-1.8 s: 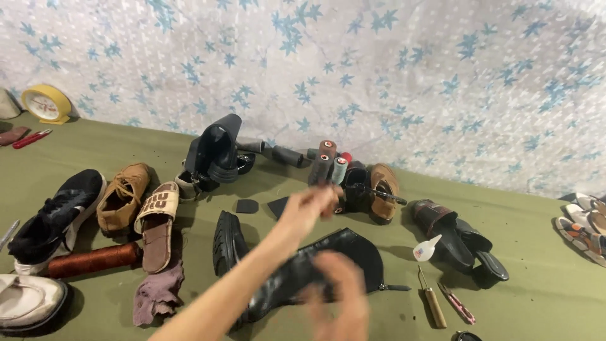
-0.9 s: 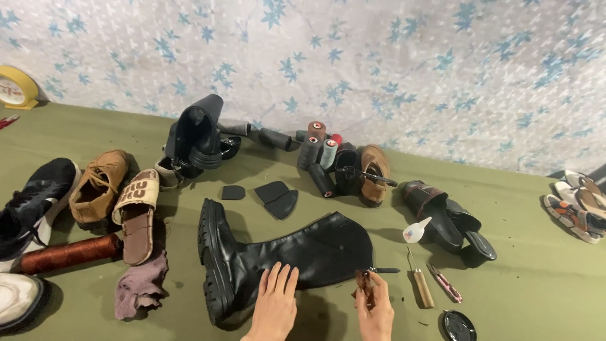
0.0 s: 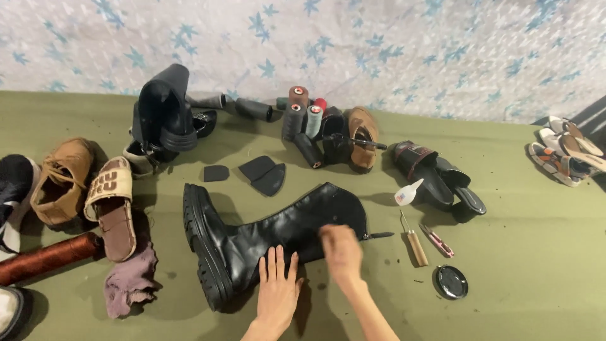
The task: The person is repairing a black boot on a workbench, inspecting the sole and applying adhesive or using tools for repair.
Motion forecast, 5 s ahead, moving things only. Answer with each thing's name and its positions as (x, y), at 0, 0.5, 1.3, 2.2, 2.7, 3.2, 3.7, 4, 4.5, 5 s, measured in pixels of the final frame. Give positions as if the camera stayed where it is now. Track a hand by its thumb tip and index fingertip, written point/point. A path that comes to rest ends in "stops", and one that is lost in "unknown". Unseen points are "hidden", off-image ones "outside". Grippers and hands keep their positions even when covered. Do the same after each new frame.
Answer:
small dark brown polishing pad: (324, 233) (347, 209) (297, 214) (272, 215) (276, 228) (324, 218) (320, 234) (340, 221) (330, 223) (320, 225)
right hand: (333, 230)/(327, 228) (347, 216)/(341, 215) (303, 221)/(299, 217) (283, 220)/(276, 217) (285, 224)/(279, 223) (324, 224)/(319, 221) (330, 234)/(323, 231) (349, 231)/(343, 228) (358, 230)/(349, 225) (335, 227)/(328, 227)

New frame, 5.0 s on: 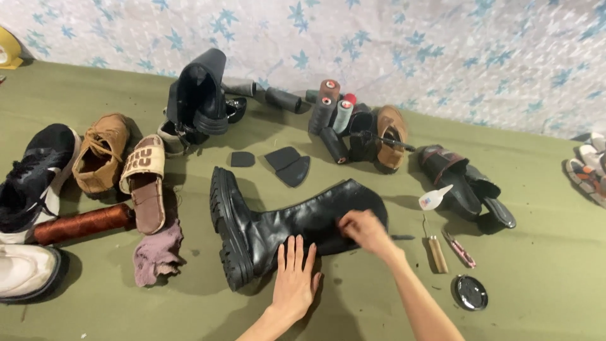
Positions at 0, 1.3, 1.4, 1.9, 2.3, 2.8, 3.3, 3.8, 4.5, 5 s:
small dark brown polishing pad: (341, 224) (353, 191) (368, 196) (489, 296) (483, 288) (418, 255) (333, 230) (300, 245) (330, 216) (294, 215)
left hand: (320, 275)/(314, 247) (320, 276)/(314, 247) (320, 275)/(313, 247) (320, 277)/(315, 248) (320, 278)/(315, 249) (317, 277)/(311, 248) (298, 281)/(290, 253) stops
right hand: (355, 227)/(348, 226) (358, 198)/(351, 192) (376, 204)/(370, 198) (493, 303)/(490, 291) (485, 297)/(478, 290) (421, 264)/(414, 250) (330, 242)/(321, 237) (311, 246)/(304, 241) (327, 223)/(320, 217) (300, 219)/(293, 216)

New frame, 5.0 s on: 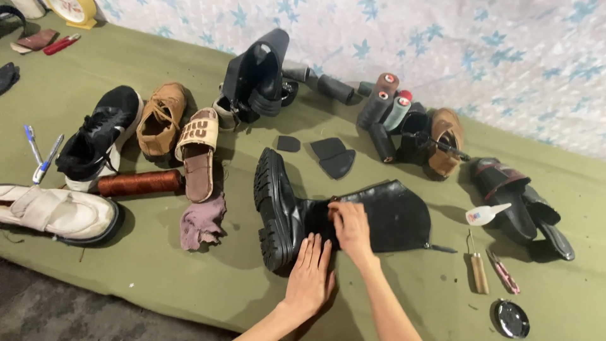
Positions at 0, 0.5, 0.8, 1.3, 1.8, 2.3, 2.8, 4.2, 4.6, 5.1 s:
small dark brown polishing pad: (334, 206) (328, 213) (332, 212) (307, 229) (304, 235) (323, 234) (301, 228) (280, 159) (292, 189) (282, 173)
left hand: (332, 272)/(328, 243) (333, 273)/(328, 244) (331, 271)/(329, 253) (328, 272)/(328, 265) (329, 277)/(328, 276) (328, 275)/(328, 274) (332, 301)/(334, 296) (275, 210)/(249, 194) (276, 210)/(249, 194) (281, 210)/(249, 196)
right hand: (340, 211)/(334, 207) (330, 217)/(324, 211) (332, 218)/(324, 214) (315, 230)/(309, 227) (313, 238)/(307, 234) (330, 239)/(323, 234) (309, 230)/(304, 226) (286, 165)/(280, 160) (293, 195)/(290, 189) (285, 183)/(282, 175)

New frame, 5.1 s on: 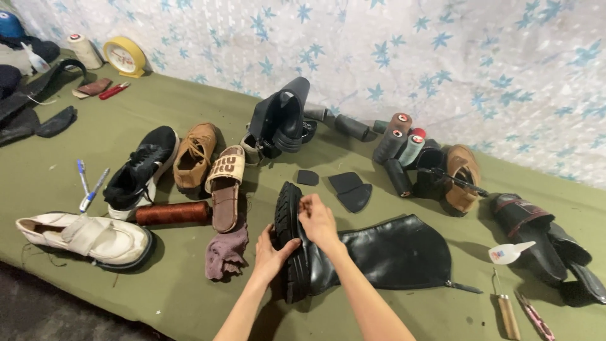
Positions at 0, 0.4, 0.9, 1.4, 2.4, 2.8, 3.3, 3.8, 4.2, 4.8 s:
small dark brown polishing pad: (303, 206) (308, 237) (335, 238) (374, 238) (371, 237) (340, 255) (357, 270) (356, 268) (354, 267) (401, 271)
right hand: (305, 215)/(303, 207) (311, 244)/(306, 233) (341, 248)/(335, 237) (380, 246)/(374, 237) (378, 243)/(372, 235) (349, 262)/(342, 251) (363, 280)/(354, 267) (364, 275)/(356, 263) (362, 277)/(355, 266) (401, 279)/(397, 272)

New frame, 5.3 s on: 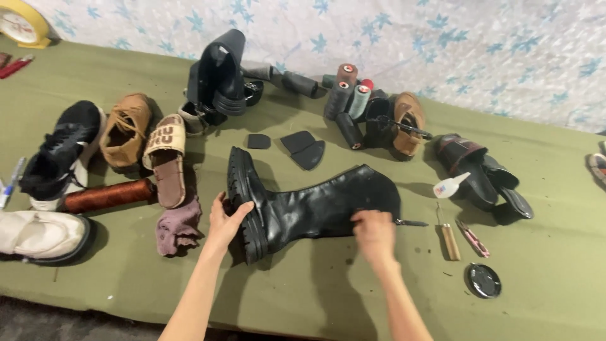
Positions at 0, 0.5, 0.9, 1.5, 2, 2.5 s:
small dark brown polishing pad: (356, 220) (387, 202) (349, 202) (385, 184) (355, 187) (355, 178)
right hand: (362, 227)/(356, 222) (389, 211)/(384, 206) (361, 208)/(353, 206) (345, 205)/(339, 202) (362, 193)/(357, 191) (358, 189)/(352, 179)

